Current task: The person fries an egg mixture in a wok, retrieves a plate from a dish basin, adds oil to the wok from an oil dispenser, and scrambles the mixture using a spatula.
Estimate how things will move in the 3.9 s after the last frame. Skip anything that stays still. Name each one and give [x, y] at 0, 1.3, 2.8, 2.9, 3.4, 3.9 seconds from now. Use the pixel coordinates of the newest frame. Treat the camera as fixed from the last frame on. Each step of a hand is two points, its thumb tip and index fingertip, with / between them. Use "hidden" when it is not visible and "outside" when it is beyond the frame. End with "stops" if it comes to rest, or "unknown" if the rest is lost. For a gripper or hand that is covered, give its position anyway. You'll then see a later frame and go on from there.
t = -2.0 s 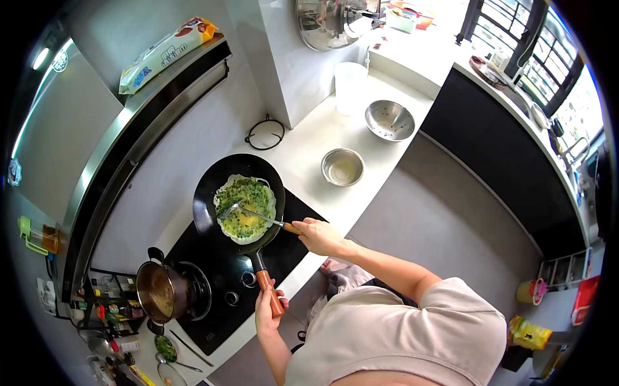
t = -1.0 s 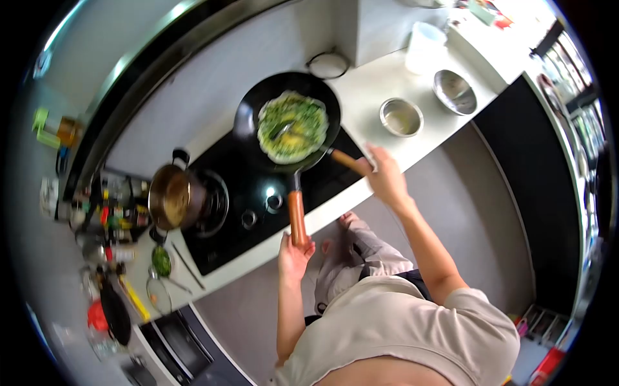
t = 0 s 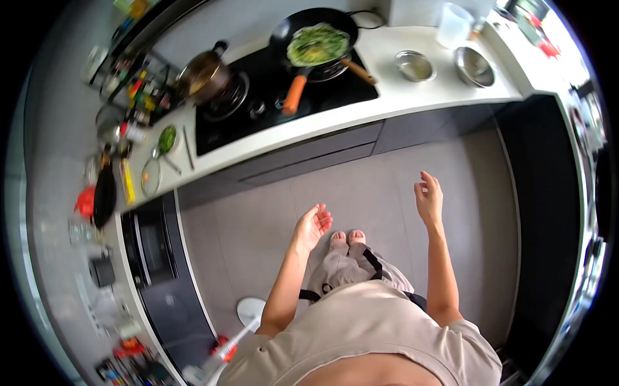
left hand: [316, 204]/[323, 205] [557, 84]/[557, 88] [548, 45]/[545, 46] stops
right hand: [417, 184]/[422, 172] [575, 120]/[577, 118] [555, 49]/[555, 47] [555, 49]/[555, 47] [548, 42]/[545, 36] [550, 38]/[549, 35]

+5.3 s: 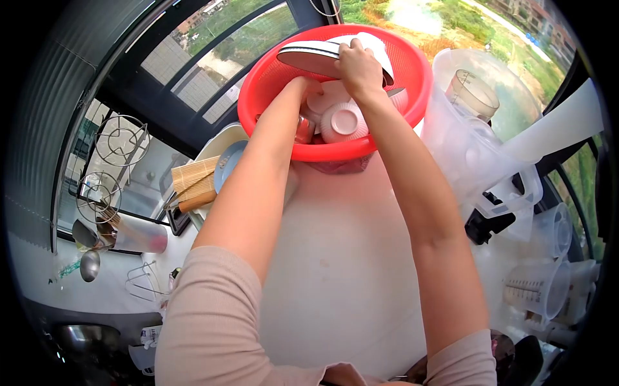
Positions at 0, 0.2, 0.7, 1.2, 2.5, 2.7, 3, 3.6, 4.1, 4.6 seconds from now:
square white plate with striped rim: [326, 96] [325, 95] [322, 86] [310, 83] [118, 343] outside outside outside outside outside
stack of white dark-rimmed dishes: [334, 54] [334, 55] [334, 50] [336, 53] [311, 87] [267, 142] [267, 142] hidden hidden hidden
left hand: [327, 90]/[323, 92] [319, 90]/[315, 93] [320, 74]/[312, 72] [300, 61]/[297, 65] [123, 364]/[103, 347] outside outside outside outside outside
right hand: [341, 60]/[346, 54] [344, 58]/[346, 55] [343, 56]/[346, 50] [346, 59]/[347, 51] [334, 97]/[332, 72] [146, 326]/[154, 305] outside outside outside outside

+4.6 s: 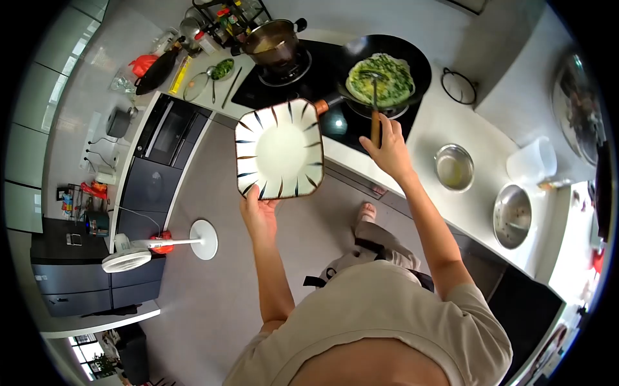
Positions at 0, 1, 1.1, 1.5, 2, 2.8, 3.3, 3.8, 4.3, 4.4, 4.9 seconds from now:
metal spatula with wooden handle: [375, 104] [378, 97] [380, 98] [380, 98] [380, 98] [381, 98] [381, 99] [398, 90] [406, 105] [408, 108] [405, 97]
square white plate with striped rim: [280, 150] [250, 23] [256, 30] [258, 41] [264, 37] stops
left hand: [255, 185]/[258, 174] [230, 40]/[233, 24] [236, 43]/[240, 29] [240, 53]/[245, 41] [250, 57]/[252, 42] [251, 58]/[253, 45] stops
right hand: [363, 139]/[382, 114] [376, 124]/[384, 118] stops

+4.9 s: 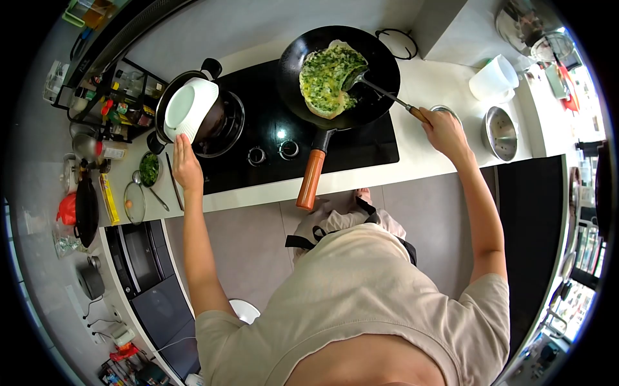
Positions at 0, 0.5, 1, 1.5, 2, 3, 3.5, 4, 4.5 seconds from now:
metal spatula with wooden handle: [390, 96] [380, 81] [388, 123] [349, 112] [402, 122] [364, 95] [366, 93] [378, 94] [395, 102]
right hand: [426, 124]/[423, 115] [418, 101]/[412, 97] [433, 150]/[428, 141] [379, 141]/[379, 145] [442, 149]/[441, 146] [392, 121]/[380, 107] [391, 114]/[389, 112] [403, 119]/[400, 114] [428, 141]/[425, 133]

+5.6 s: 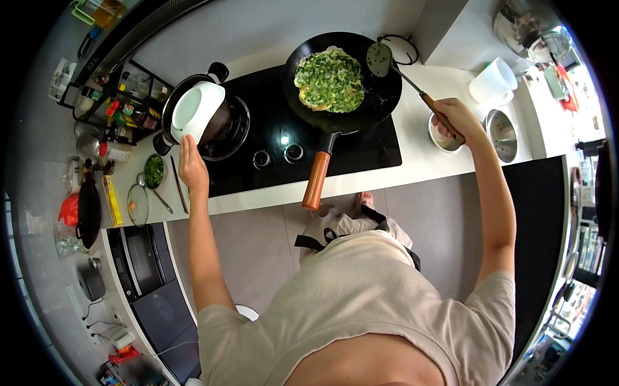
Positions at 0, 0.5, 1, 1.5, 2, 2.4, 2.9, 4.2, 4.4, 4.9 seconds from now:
metal spatula with wooden handle: [411, 84] [380, 91] [357, 99] [390, 73] [416, 88] [414, 102] [405, 108] [363, 98] [366, 112] [363, 123]
right hand: [436, 105]/[435, 116] [408, 97]/[407, 107] [389, 110]/[378, 118] [421, 93]/[419, 107] [449, 121]/[441, 104] [444, 127]/[440, 113] [438, 143]/[437, 141] [387, 127]/[380, 111] [391, 143]/[379, 120] [397, 153]/[389, 137]

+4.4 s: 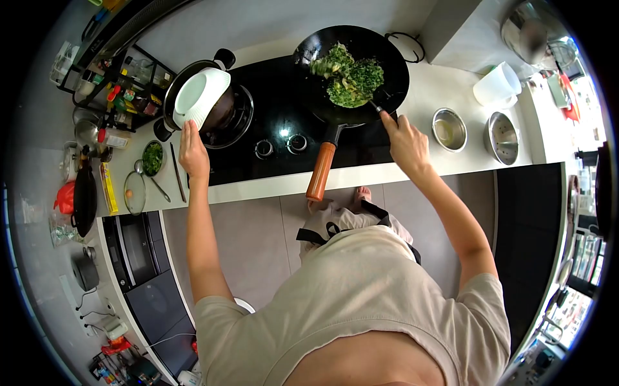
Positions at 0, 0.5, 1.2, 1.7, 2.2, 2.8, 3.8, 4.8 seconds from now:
metal spatula with wooden handle: [374, 105] [371, 115] [409, 98] [387, 75] [368, 91] [391, 80] [391, 107] [429, 86]
right hand: [397, 137]/[386, 114] [403, 148]/[396, 131] [437, 115]/[431, 112] [413, 86]/[402, 79] [398, 105]/[389, 101] [419, 115]/[411, 96] [420, 121]/[416, 122] [455, 91]/[467, 100]

